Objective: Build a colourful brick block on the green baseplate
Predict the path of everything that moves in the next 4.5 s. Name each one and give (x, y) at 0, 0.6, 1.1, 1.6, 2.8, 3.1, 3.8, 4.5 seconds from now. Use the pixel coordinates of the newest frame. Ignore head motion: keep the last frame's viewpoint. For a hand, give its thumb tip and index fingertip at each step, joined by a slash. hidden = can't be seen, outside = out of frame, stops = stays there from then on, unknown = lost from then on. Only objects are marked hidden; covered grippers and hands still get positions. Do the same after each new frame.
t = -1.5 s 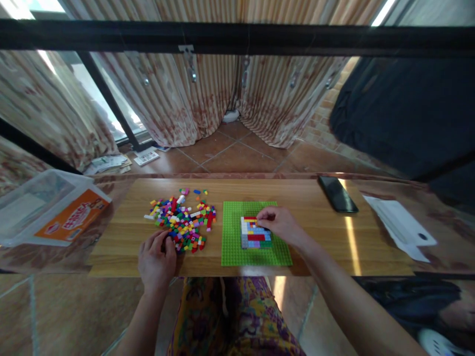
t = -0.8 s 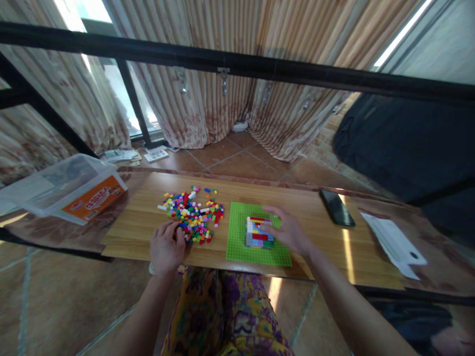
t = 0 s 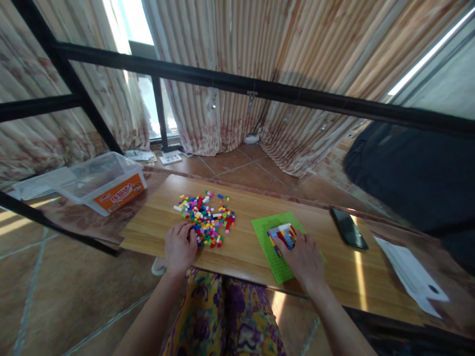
small blue brick: (220, 196) (220, 196) (220, 196) (220, 196) (220, 196) (220, 196) (220, 196) (249, 212)
left hand: (193, 230)/(193, 225) (192, 230)/(193, 226) (212, 217)/(216, 212) (224, 214)/(226, 213) (248, 237)/(249, 239) (231, 233)/(233, 232) (214, 198)/(218, 196) (247, 214)/(248, 213)
right hand: (276, 239)/(294, 231) (290, 237)/(290, 232) (309, 230)/(309, 227) stops

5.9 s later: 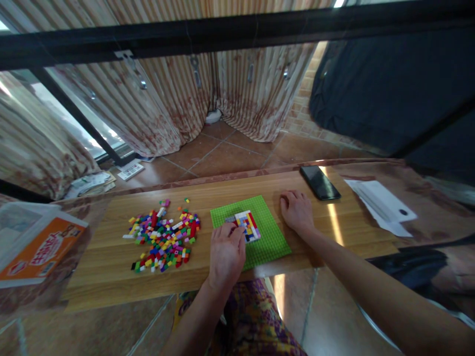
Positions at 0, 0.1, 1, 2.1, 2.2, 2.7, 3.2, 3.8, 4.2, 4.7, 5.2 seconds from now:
small blue brick: (243, 229) hidden hidden (246, 232) (247, 234) hidden hidden (247, 238) stops
small orange brick: (181, 209) (181, 209) (181, 209) (181, 209) (181, 209) (181, 209) (181, 209) (201, 215) (216, 220) (238, 227) (243, 228)
left hand: (242, 234)/(245, 230) (244, 233)/(246, 231) (252, 232)/(252, 234) (243, 237)/(247, 224) (245, 239)/(249, 226) (245, 248)/(253, 230) (240, 246)/(247, 228) (171, 221)/(176, 213) (175, 211)/(180, 213) (234, 229)/(242, 230) (244, 232)/(245, 231)

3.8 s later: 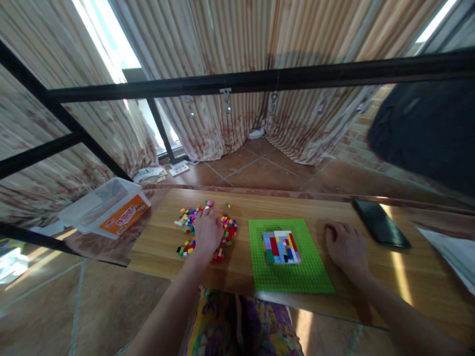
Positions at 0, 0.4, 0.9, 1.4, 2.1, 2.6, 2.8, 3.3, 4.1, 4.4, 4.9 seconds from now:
small orange brick: (244, 220) (258, 228) (281, 241) (285, 244) hidden hidden hidden hidden hidden hidden hidden
left hand: (216, 218)/(221, 213) (219, 210)/(222, 213) (276, 243)/(283, 246) (285, 248)/(286, 248) (287, 245)/(294, 250) (286, 244)/(294, 246) (284, 245)/(292, 244) (281, 242)/(285, 234) (281, 242)/(285, 237) (268, 242)/(274, 236) (229, 222)/(231, 222)

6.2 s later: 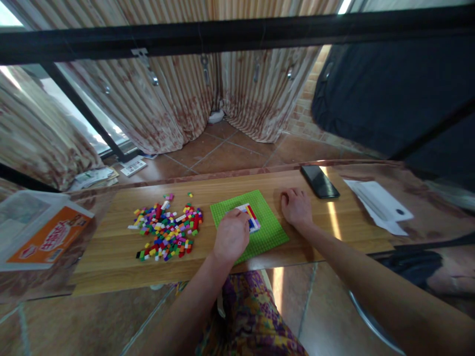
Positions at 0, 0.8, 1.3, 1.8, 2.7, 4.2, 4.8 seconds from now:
small purple brick: hidden hidden hidden hidden hidden (225, 225) (244, 223)
left hand: (247, 220)/(251, 224) (244, 222)/(248, 220) (245, 236)/(251, 224) (246, 236)/(251, 224) (192, 231)/(195, 220) (228, 225)/(232, 226) (246, 226)/(250, 225)

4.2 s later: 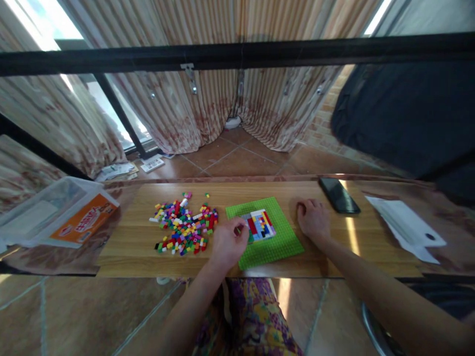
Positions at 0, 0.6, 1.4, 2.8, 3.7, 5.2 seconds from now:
small purple brick: (242, 226) (260, 228) stops
left hand: (244, 227)/(248, 229) (262, 230)/(266, 230) stops

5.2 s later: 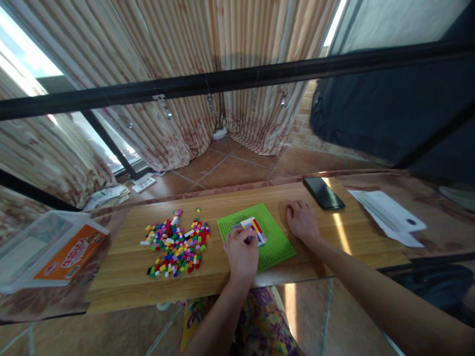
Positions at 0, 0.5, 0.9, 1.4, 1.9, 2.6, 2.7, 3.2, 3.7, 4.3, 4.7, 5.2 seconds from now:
left hand: (253, 238)/(258, 235) (252, 239)/(258, 238) (252, 239)/(257, 238) (251, 239)/(257, 237) (250, 238)/(256, 237) (250, 238)/(256, 237) (251, 238)/(256, 237) (251, 239)/(257, 236) (199, 262)/(203, 255) (145, 286)/(147, 271) (151, 278)/(156, 268) (151, 275)/(152, 271)

